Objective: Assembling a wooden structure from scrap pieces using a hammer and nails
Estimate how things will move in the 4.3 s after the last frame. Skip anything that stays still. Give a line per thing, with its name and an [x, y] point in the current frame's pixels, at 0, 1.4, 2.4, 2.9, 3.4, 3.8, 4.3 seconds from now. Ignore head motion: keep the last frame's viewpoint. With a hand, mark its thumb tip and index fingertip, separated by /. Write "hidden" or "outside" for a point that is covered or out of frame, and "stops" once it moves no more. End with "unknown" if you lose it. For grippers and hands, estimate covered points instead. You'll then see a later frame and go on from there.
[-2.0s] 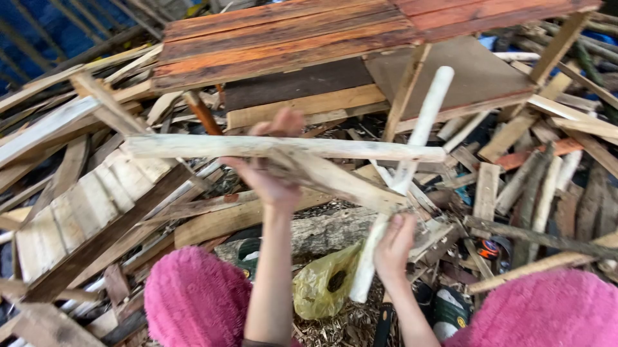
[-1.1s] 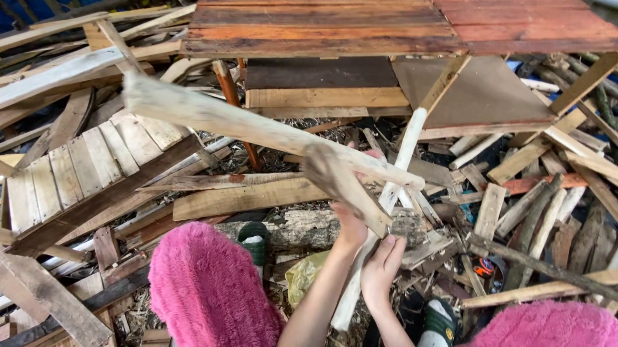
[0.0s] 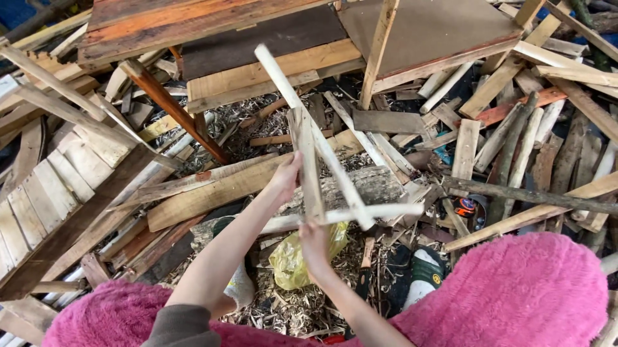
wooden frame of white poles with diagonal brace: [311, 173] [305, 185] stops
left hand: [303, 145]/[307, 153] [343, 167]/[331, 165] [368, 201]/[359, 177] [370, 199]/[354, 170] [371, 197]/[353, 168] stops
right hand: [301, 221]/[300, 213] [379, 169]/[377, 165] [370, 182]/[369, 183] [369, 187]/[369, 183] [369, 190]/[368, 187] stops

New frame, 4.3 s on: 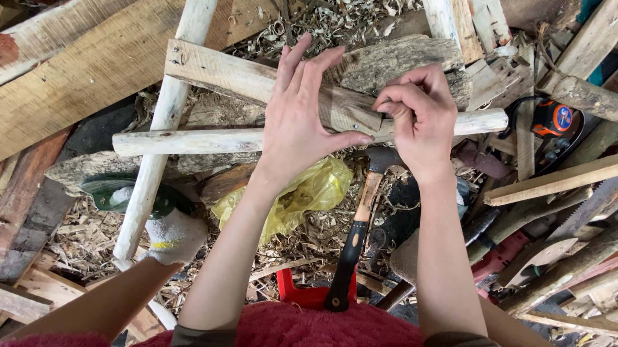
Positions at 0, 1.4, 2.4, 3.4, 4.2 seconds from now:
wooden frame of white poles with diagonal brace: [227, 111] [246, 93] [255, 93] [260, 80] [250, 83]
claw hammer with black grip: [361, 219] [361, 219] [356, 228] outside outside
left hand: [378, 143]/[342, 49] [376, 75]/[370, 75] [385, 80]/[377, 78] [390, 77]/[385, 72] [387, 96]/[386, 82]
right hand: [382, 94]/[379, 102] [490, 72]/[509, 44] [358, 172]/[359, 169] [454, 255]/[439, 272] [403, 204]/[429, 152]

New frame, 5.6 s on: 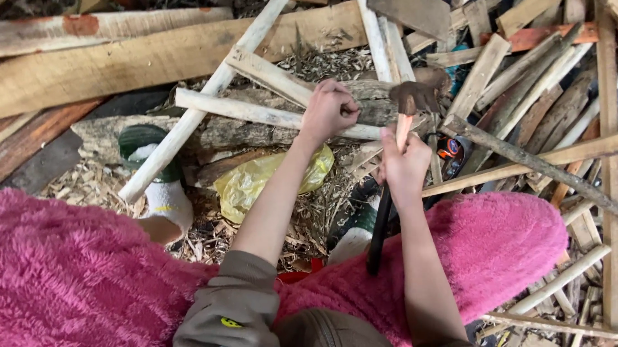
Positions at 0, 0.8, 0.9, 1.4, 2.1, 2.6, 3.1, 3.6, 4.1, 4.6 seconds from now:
wooden frame of white poles with diagonal brace: [263, 96] [279, 99] [293, 96] [308, 88] [283, 83] [286, 81] [277, 82] [281, 81] [280, 81] [273, 83]
claw hammer with black grip: [397, 159] [409, 153] [419, 155] [426, 155] [406, 165] [460, 167] [406, 158] [415, 161] [417, 158] [433, 166]
left hand: [355, 118]/[353, 110] [368, 113]/[366, 105] [380, 111]/[380, 102] [394, 102]/[391, 94] [360, 105]/[359, 97] [370, 110]/[371, 100] [370, 116]/[367, 108] [370, 116]/[370, 107] [373, 117]/[372, 107] [362, 112]/[359, 105]
right hand: [386, 129]/[384, 138] [423, 125]/[423, 130] [436, 121]/[435, 124] [446, 122]/[446, 126] [414, 133]/[403, 135] [429, 133]/[459, 91] [390, 135]/[401, 103] [400, 132]/[408, 106] [401, 133]/[404, 113] [420, 130]/[431, 113]

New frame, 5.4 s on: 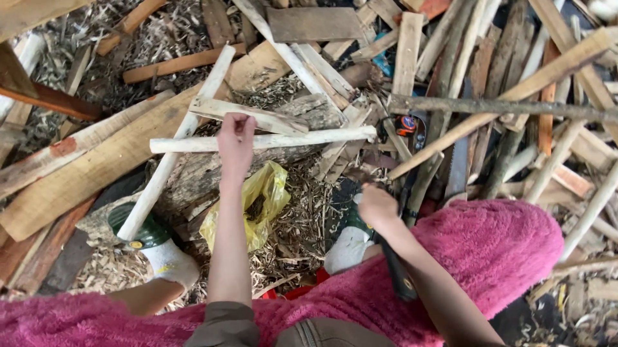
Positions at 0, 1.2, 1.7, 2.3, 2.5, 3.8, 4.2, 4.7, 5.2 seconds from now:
wooden frame of white poles with diagonal brace: [237, 131] [235, 126] [234, 127] [237, 132] [234, 131] [226, 129] [223, 130] [219, 131] [217, 128]
claw hammer with black grip: [381, 222] [319, 222] stops
short flat gray-brown board: [314, 24] [314, 24] [327, 12] [329, 84] [329, 98] [326, 99] [328, 98] [332, 97] [336, 95]
left hand: [254, 118]/[251, 119] [250, 112]/[244, 114] [237, 114]/[236, 115] [242, 118]/[241, 119] [238, 116]/[238, 120] [243, 113]/[240, 117] [294, 108]/[290, 103] [302, 114]/[297, 113] [301, 110]/[297, 109]
right hand: [363, 199]/[366, 197] [356, 36]/[351, 42] [351, 32]/[354, 35] [364, 88]/[363, 91] [362, 101]/[360, 106] [301, 138]/[296, 95] stops

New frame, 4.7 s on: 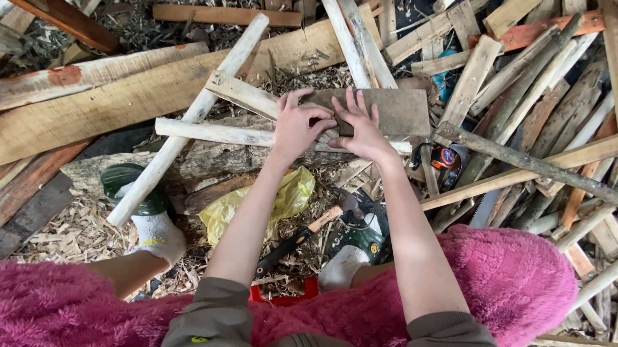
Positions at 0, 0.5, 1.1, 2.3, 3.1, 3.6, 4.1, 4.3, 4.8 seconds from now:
wooden frame of white poles with diagonal brace: [239, 118] [238, 114] [249, 117] [264, 120] [255, 120] [248, 117] stops
claw hammer with black grip: [308, 230] [308, 230] [308, 230] [365, 241] [378, 193] [368, 186] [366, 185] [357, 184] [361, 188]
left hand: [336, 124]/[330, 120] [336, 119]/[331, 116] [341, 127]/[337, 123] [349, 130]/[348, 125] [342, 131]/[339, 129] [341, 130]/[337, 127] stops
right hand: [327, 145]/[332, 98] [326, 143]/[333, 96] [394, 113]/[406, 98] [368, 219]/[361, 216] [367, 179]/[375, 142] [355, 176]/[355, 147] [352, 174]/[349, 171] [339, 173]/[338, 162] [354, 174]/[351, 139]

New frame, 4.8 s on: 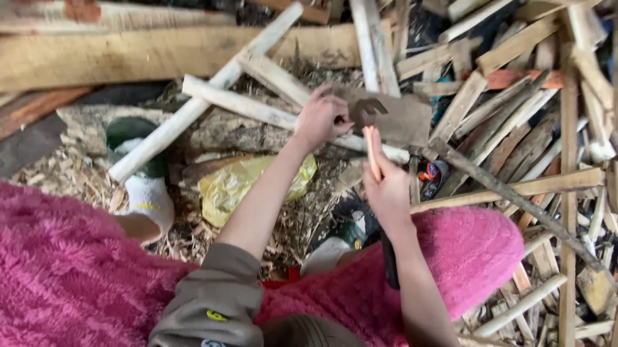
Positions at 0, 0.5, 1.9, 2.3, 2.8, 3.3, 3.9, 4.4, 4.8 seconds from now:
claw hammer with black grip: [379, 178] [390, 175] [392, 175] [385, 176] [432, 190] [386, 193] [378, 179] [369, 184] [369, 183]
right hand: [370, 166]/[374, 134] [374, 160]/[372, 158] [377, 165]/[377, 145] [362, 166]/[364, 148] [434, 152]/[409, 156] [372, 161]/[383, 132] [370, 149]/[378, 122] [360, 155]/[374, 128] [366, 155]/[376, 130]

